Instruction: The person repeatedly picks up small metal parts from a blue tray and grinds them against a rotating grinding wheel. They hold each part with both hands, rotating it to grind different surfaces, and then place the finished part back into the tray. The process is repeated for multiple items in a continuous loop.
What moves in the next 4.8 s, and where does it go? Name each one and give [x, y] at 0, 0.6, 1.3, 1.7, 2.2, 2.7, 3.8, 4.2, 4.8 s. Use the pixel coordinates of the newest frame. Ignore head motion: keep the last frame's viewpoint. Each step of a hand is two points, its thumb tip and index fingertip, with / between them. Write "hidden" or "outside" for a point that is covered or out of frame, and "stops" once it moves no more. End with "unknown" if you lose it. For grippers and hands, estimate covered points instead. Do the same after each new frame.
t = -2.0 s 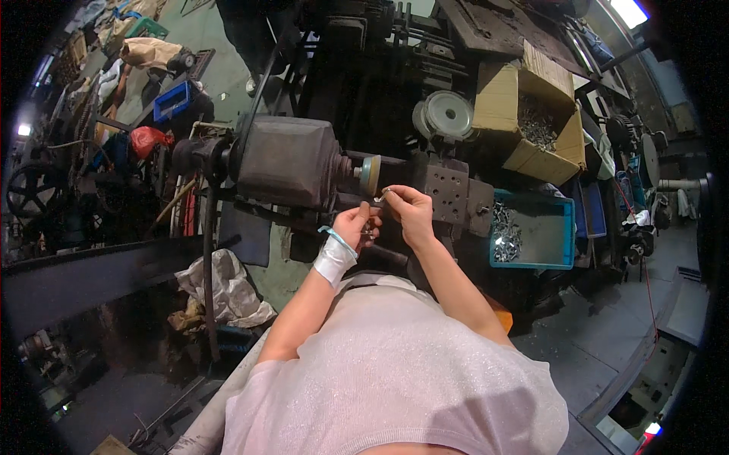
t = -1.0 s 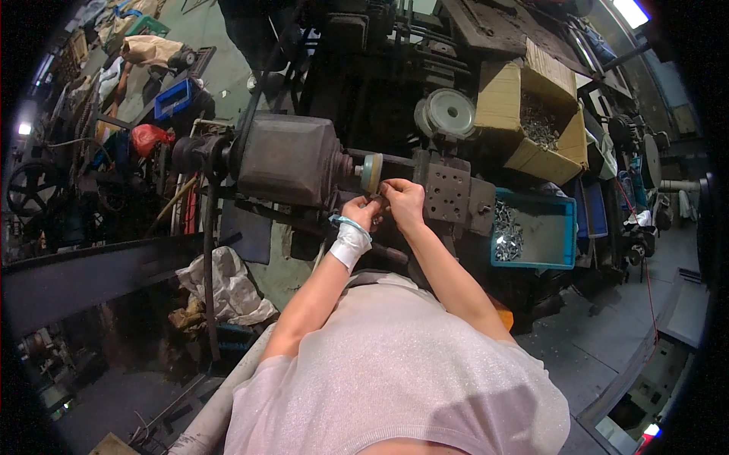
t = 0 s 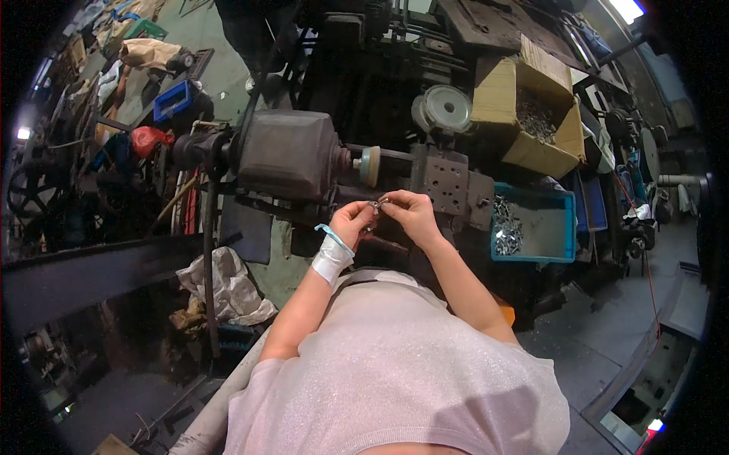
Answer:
small metal part: [376, 205] [378, 190] [377, 190] [377, 189] [381, 197] [379, 195] hidden hidden hidden
left hand: [368, 203]/[375, 206] [378, 189]/[379, 198] [376, 190]/[376, 196] [376, 190]/[376, 196] [374, 196]/[382, 207] [377, 195]/[376, 202] [353, 189]/[380, 202] [359, 196]/[378, 200] [377, 206]/[378, 205]
right hand: [385, 205]/[381, 200] [385, 184]/[387, 181] [381, 182]/[383, 179] [381, 182]/[383, 179] [388, 198]/[384, 195] [384, 187]/[384, 187] [383, 205]/[382, 205] [387, 199]/[383, 205] [385, 196]/[386, 196]

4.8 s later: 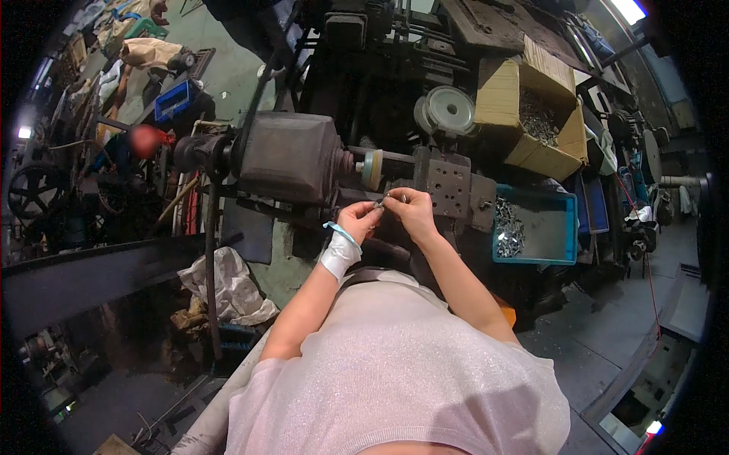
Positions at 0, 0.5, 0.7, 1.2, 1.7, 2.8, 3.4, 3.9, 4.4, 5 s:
small metal part: hidden hidden hidden hidden hidden hidden [373, 213] [377, 201] [378, 192] [378, 204]
left hand: [379, 209]/[380, 208] [378, 194]/[377, 203] [378, 194]/[378, 203] [370, 197]/[380, 208] [379, 198]/[379, 204] [349, 199]/[371, 203] [367, 217]/[370, 213] [378, 204]/[379, 208] [379, 195]/[379, 203] [368, 199]/[378, 211]
right hand: [388, 199]/[388, 198] [386, 184]/[384, 184] [386, 184]/[384, 183] [388, 194]/[383, 191] [387, 186]/[387, 185] [395, 206]/[390, 204] [383, 209]/[384, 207] [384, 192]/[386, 192] [385, 182]/[385, 181] [387, 198]/[382, 192]

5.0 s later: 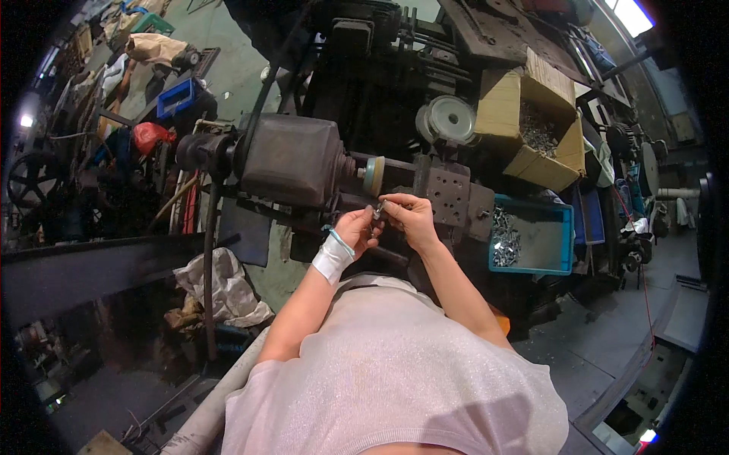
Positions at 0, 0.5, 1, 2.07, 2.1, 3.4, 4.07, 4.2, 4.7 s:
left hand: [368, 205]/[378, 217] [377, 206]/[378, 208] [376, 200]/[377, 206] [366, 210]/[367, 204] [364, 210]/[369, 205] [379, 198]/[380, 206] [376, 210]/[379, 214] [378, 208]/[380, 210] [378, 199]/[379, 205]
right hand: [387, 205]/[383, 198] [388, 196]/[387, 196] [385, 185]/[385, 184] [371, 225]/[374, 221] [371, 224]/[373, 220] [384, 188]/[385, 188] [387, 202]/[386, 201] [387, 197]/[387, 198] [384, 187]/[385, 187]

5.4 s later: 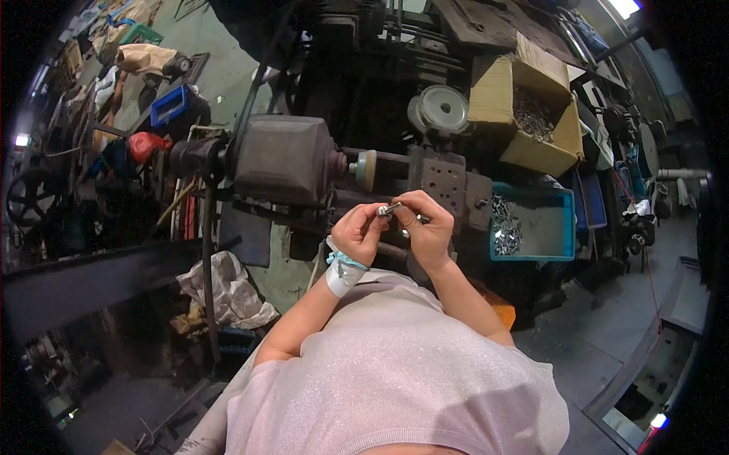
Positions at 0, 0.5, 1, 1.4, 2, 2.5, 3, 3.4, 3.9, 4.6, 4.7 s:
handful of shiny metal parts: hidden hidden hidden hidden hidden [508, 223] [520, 230] [530, 228] [412, 233] [388, 253] [384, 255]
left hand: [384, 213]/[383, 206] [369, 221]/[372, 219] [365, 222]/[366, 222] [372, 221]/[372, 222] [369, 228]/[370, 228] [372, 226]/[373, 227] [377, 224]/[378, 226] [383, 220]/[387, 223] [403, 199]/[433, 212] [387, 216]/[401, 239] [387, 219]/[399, 247]
right hand: [397, 208]/[397, 202] [535, 141]/[527, 142] [501, 242]/[503, 220] [495, 243]/[501, 221] [501, 233]/[502, 221] [507, 228]/[510, 218] [527, 220]/[523, 220] [539, 217]/[534, 220] [398, 232]/[408, 230] [394, 231]/[399, 221] [389, 234]/[390, 226]

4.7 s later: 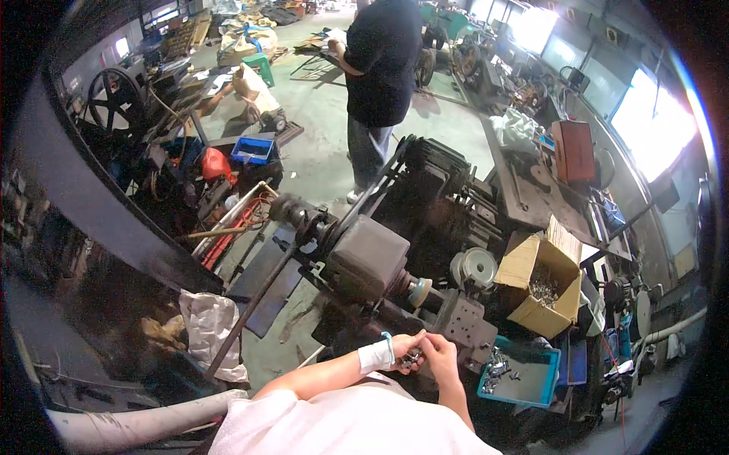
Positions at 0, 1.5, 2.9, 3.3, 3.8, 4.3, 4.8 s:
handful of shiny metal parts: [411, 356] hidden hidden hidden [397, 332] [399, 340] [400, 342]
left hand: [424, 330]/[424, 354] [412, 316]/[409, 322] [412, 315]/[408, 322] [410, 314]/[408, 319] [399, 310]/[412, 323] [407, 315]/[417, 320] [410, 316]/[420, 323]
right hand: [422, 341]/[422, 337] [420, 308]/[418, 309] [419, 307]/[418, 307] [418, 306]/[417, 305] [423, 322]/[420, 320] [410, 334]/[409, 326] [419, 327]/[418, 323]

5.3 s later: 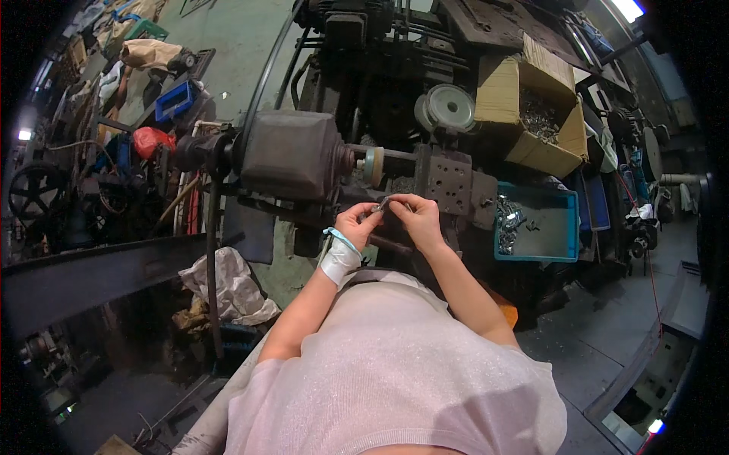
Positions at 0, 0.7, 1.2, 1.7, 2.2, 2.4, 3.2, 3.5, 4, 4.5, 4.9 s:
handful of shiny metal parts: [370, 221] [368, 201] [370, 227] hidden hidden hidden [369, 234] [368, 235] hidden hidden hidden
small metal part: hidden hidden hidden hidden hidden hidden hidden [375, 217] [381, 208] [379, 202] [378, 192]
left hand: [381, 213]/[382, 209] [381, 195]/[381, 200] [373, 196]/[381, 206] [382, 200]/[381, 205] [380, 196]/[377, 200] [380, 196]/[379, 197] [366, 203]/[381, 207] [364, 204]/[378, 207] [383, 213]/[380, 206] [383, 206]/[381, 203] [379, 194]/[379, 198]
right hand: [393, 205]/[391, 203] [384, 180]/[384, 182] [389, 182]/[386, 182] [387, 187]/[385, 186] [386, 179]/[384, 179] [387, 180]/[385, 179] [379, 226]/[375, 208] [380, 222]/[380, 212] [392, 204]/[391, 201] [387, 195]/[389, 195] [386, 183]/[387, 185]

